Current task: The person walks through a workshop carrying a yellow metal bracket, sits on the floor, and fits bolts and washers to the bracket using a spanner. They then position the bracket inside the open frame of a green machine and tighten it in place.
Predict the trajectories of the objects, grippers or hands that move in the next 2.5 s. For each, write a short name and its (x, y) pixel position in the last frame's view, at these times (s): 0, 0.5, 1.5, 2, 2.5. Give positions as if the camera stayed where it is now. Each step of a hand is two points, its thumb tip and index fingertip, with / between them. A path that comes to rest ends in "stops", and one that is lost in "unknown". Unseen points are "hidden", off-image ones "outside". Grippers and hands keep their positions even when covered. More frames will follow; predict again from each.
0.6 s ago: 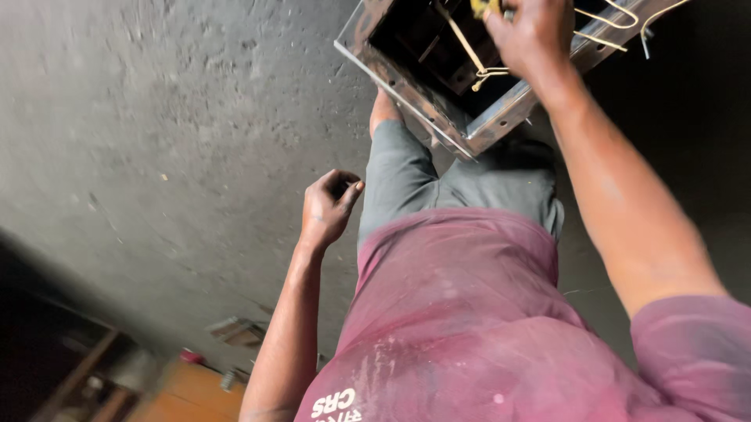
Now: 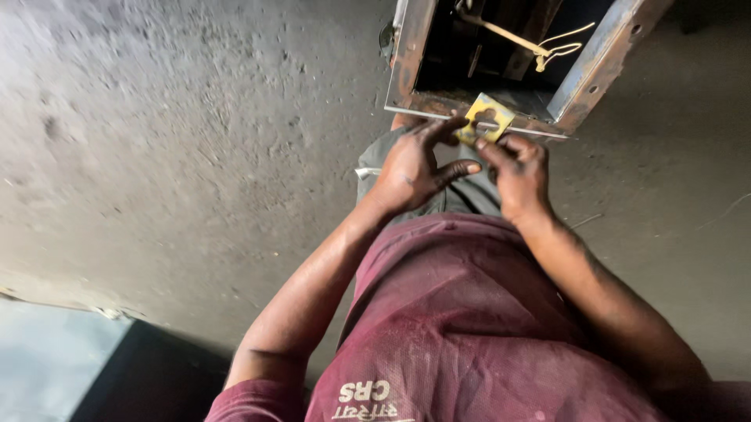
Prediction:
yellow metal bracket: (486, 120) (476, 129) (488, 135) (485, 113) (476, 96)
silver ring spanner: (371, 172) (357, 165) (354, 90) (349, 77) (345, 69)
left hand: (476, 165)/(459, 114) (469, 183)/(466, 107) (460, 124)/(450, 93) (440, 119)/(456, 106) (433, 111)/(436, 122)
right hand: (482, 145)/(485, 158) (463, 152)/(457, 164) (489, 119)/(491, 129) (479, 104)/(491, 116) (480, 93)/(479, 110)

